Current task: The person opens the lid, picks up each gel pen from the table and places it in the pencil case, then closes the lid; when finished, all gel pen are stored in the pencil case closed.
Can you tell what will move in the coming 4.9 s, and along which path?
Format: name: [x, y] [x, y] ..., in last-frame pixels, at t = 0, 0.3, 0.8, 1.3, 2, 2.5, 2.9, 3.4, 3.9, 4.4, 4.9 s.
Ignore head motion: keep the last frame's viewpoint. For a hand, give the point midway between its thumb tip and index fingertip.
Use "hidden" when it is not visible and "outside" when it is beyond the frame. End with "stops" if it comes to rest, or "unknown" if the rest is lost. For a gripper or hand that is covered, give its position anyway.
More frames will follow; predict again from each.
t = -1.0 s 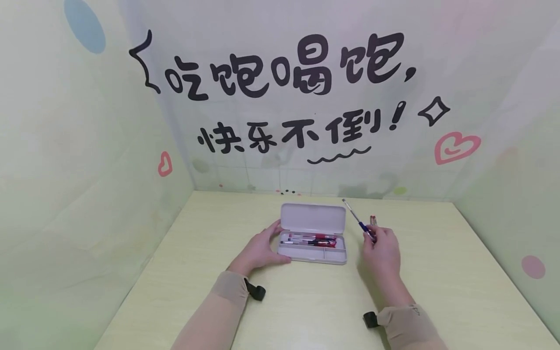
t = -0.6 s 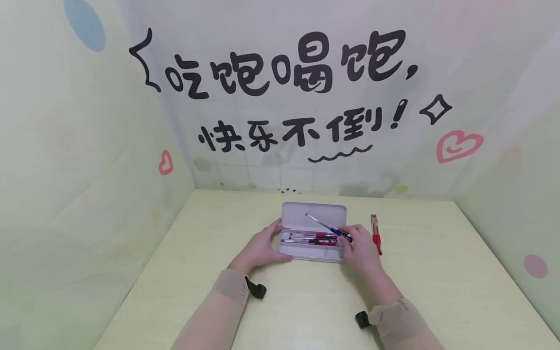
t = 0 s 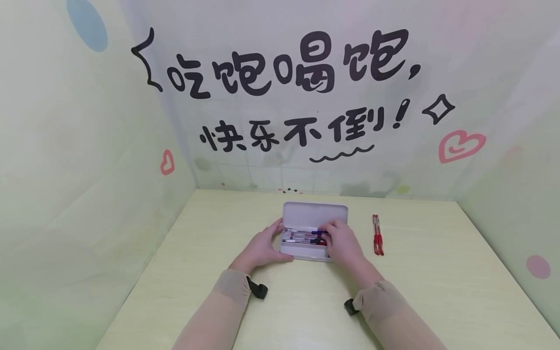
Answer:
red gel pen: [375, 234] [375, 234] [375, 234] [375, 234] [375, 234] [380, 233] [378, 234] [379, 234] [363, 220] [327, 225] [310, 232]
right hand: [324, 235] [321, 238] [322, 235] [352, 225] [383, 237] [386, 243] [387, 245] [388, 244] [371, 228] [337, 229] [321, 236]

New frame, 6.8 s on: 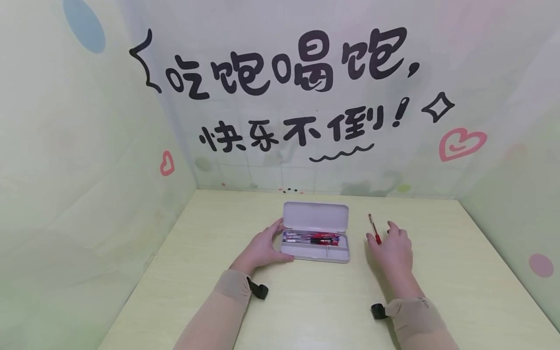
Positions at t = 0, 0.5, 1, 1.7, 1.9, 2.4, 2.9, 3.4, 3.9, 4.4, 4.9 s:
red gel pen: [376, 233] [376, 233] [375, 233] [375, 224] [362, 220] [323, 224] [309, 231] stops
right hand: [383, 230] [384, 240] [384, 244] [384, 236] [373, 229] [339, 230] [324, 234] [321, 229] [340, 199] [342, 202] [342, 220]

